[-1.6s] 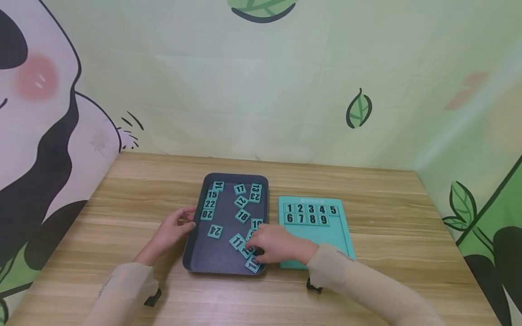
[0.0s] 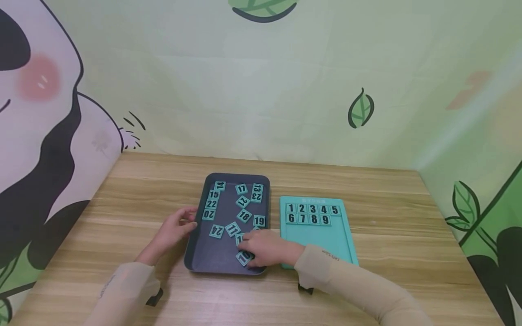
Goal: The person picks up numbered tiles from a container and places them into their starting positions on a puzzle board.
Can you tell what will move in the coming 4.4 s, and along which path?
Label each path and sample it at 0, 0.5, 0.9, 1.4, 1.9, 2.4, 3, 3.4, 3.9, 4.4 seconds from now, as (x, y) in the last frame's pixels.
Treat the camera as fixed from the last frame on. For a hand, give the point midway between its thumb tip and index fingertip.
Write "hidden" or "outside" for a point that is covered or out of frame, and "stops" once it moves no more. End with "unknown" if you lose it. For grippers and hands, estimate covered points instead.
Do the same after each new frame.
teal number 10 tile: (245, 257) (245, 250) (262, 233) (298, 216) (324, 214) (337, 217) stops
right hand: (241, 249) (243, 241) (260, 226) (293, 214) (316, 209) (328, 212) (328, 215) (327, 215) (310, 210) (269, 216)

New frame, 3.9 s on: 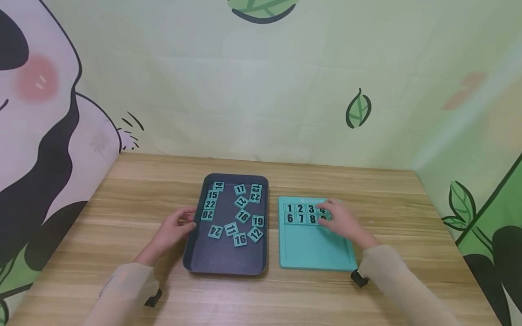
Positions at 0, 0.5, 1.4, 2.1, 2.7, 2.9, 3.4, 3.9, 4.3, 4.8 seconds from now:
teal number 11 tile: (231, 229) (231, 229) (231, 228) (233, 229) (248, 224) (260, 220) (291, 223) (291, 229) stops
right hand: (308, 210) (268, 216) (232, 224) (231, 223) (247, 219) (260, 215) (285, 218) (286, 223) (285, 224) (273, 217)

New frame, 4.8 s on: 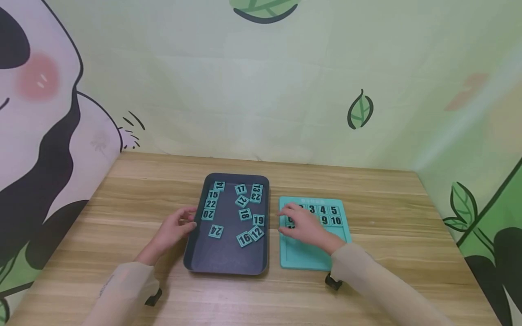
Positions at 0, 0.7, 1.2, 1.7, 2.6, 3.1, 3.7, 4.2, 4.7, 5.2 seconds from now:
teal number 12 tile: (256, 233) (257, 232) (255, 233) (254, 231) (294, 211) (306, 225) (303, 230) stops
right hand: (273, 217) (253, 226) (252, 227) (251, 225) (288, 207) (300, 219) (297, 224) (293, 220) (273, 201) (256, 191)

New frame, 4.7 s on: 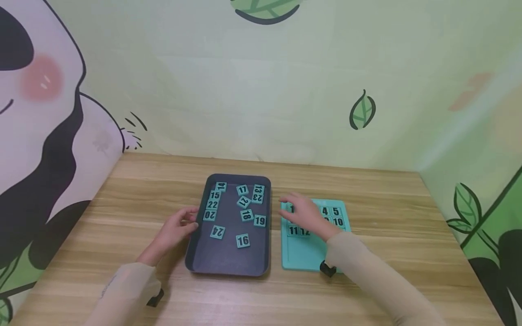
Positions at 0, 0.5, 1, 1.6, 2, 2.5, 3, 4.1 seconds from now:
right hand: (275, 202) (257, 192) (253, 189) (250, 193) (250, 193) (250, 190) (252, 190) (262, 193)

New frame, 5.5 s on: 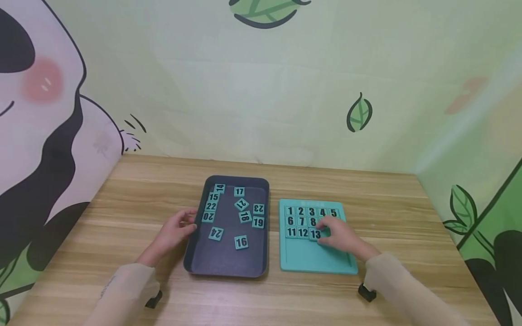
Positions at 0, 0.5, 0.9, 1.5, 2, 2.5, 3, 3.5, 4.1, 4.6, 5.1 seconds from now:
teal number 14 tile: (219, 188) (219, 188) (219, 188) (219, 188) (219, 188) (219, 188) (219, 188) (219, 188) (218, 189) (223, 198) (223, 203)
right hand: (309, 230) (308, 228) (303, 224) (280, 209) (261, 204) (238, 189) (223, 189) (220, 195) (217, 192) (221, 194) (223, 199)

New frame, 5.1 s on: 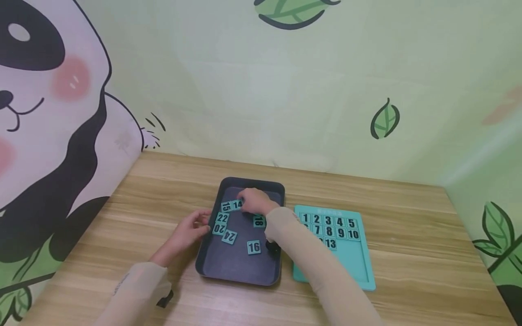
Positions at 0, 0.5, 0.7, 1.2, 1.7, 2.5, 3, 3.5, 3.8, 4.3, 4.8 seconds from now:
teal number 14 tile: (237, 205) (241, 202) (247, 203) (277, 210) (312, 220) (345, 242) stops
right hand: (238, 200) (241, 198) (247, 199) (276, 206) (306, 216) (336, 235) (335, 238) (326, 225) (309, 214) (264, 201) (235, 196)

